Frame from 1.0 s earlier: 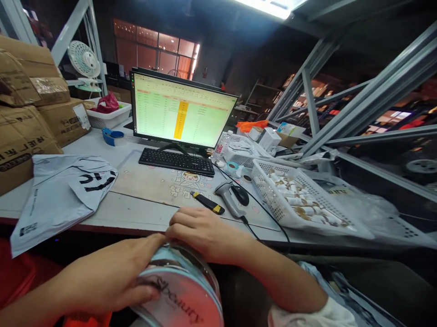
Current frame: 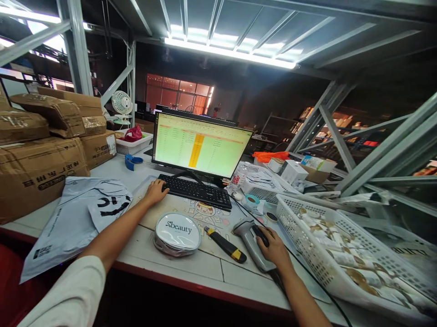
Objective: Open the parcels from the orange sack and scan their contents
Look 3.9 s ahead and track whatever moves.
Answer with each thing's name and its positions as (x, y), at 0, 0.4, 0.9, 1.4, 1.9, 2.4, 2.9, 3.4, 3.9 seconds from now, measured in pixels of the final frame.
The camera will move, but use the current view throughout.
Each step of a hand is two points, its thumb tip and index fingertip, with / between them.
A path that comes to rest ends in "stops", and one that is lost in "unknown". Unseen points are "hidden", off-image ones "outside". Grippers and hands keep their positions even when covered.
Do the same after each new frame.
left hand: (168, 188)/(165, 184) (174, 191)/(171, 184) (174, 191)/(171, 184) (174, 191)/(171, 184) (175, 192)/(173, 185) stops

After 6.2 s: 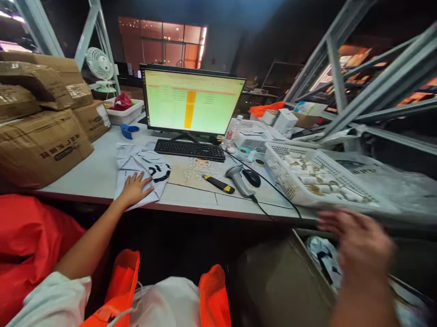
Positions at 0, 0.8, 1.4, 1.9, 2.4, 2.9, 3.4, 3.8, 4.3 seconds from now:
grey plastic mailer with red and black print: (140, 174) (186, 155) (164, 179) (160, 180) (160, 174) stops
grey handheld barcode scanner: (239, 180) (240, 176) (225, 158) (201, 163) (235, 168) (235, 166) stops
left hand: (153, 187)/(151, 178) (124, 157)/(126, 162) (179, 185)/(176, 176) (190, 200)/(177, 177) unknown
right hand: (334, 206)/(330, 204) (236, 182)/(242, 178) (228, 170)/(239, 178) (206, 175)/(208, 179) (234, 175)/(241, 172) (218, 157)/(217, 151) (205, 157)/(209, 154) (210, 165)/(208, 159) (226, 187)/(225, 180)

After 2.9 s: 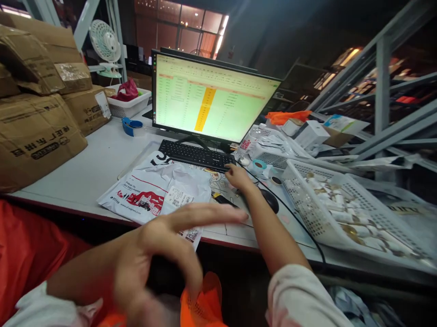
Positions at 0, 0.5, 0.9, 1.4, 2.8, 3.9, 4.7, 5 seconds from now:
grey plastic mailer with red and black print: (159, 189) (163, 194) (161, 196) (161, 195) (186, 181) (205, 204) (184, 193) (177, 229)
black and yellow utility knife: (223, 200) (223, 200) (223, 200) (236, 210) (235, 217) stops
yellow Sbeauty packet with handwritten label: hidden hidden hidden hidden hidden hidden (170, 198) (184, 243)
left hand: (185, 282)/(191, 245) (156, 227)/(167, 207) (150, 218)/(158, 211) (157, 223)/(167, 219) (132, 147)/(132, 152) (182, 180)/(190, 181) (146, 265)/(146, 279) (174, 217)/(194, 210)
right hand: (230, 171)/(228, 164) (213, 168)/(218, 164) (219, 180)/(217, 171) (238, 215)/(237, 204) (248, 167)/(243, 147) (182, 152)/(185, 156) (197, 130)/(200, 133) (163, 146)/(184, 154)

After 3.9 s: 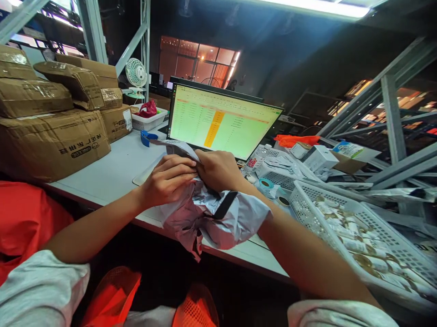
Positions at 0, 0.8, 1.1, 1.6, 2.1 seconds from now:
grey plastic mailer with red and black print: (208, 204) (191, 195) (184, 224) (174, 203) (180, 208)
yellow Sbeauty packet with handwritten label: hidden (180, 195) (189, 232) hidden hidden
left hand: (192, 180)/(198, 182) (157, 244)/(156, 257) (181, 214)/(199, 210) (188, 234)/(192, 236) (159, 216)/(162, 222)
right hand: (193, 160)/(195, 164) (206, 145)/(209, 147) (178, 154)/(194, 162) (180, 161)/(193, 169) (187, 185)/(185, 169)

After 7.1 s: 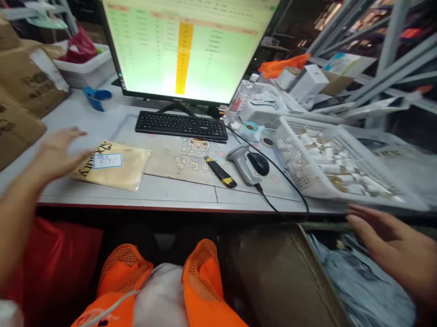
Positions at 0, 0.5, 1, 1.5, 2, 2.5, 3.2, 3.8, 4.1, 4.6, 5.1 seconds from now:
yellow Sbeauty packet with handwritten label: (113, 165) (145, 176) (155, 180) (144, 157) (164, 169) (166, 170) (161, 177) stops

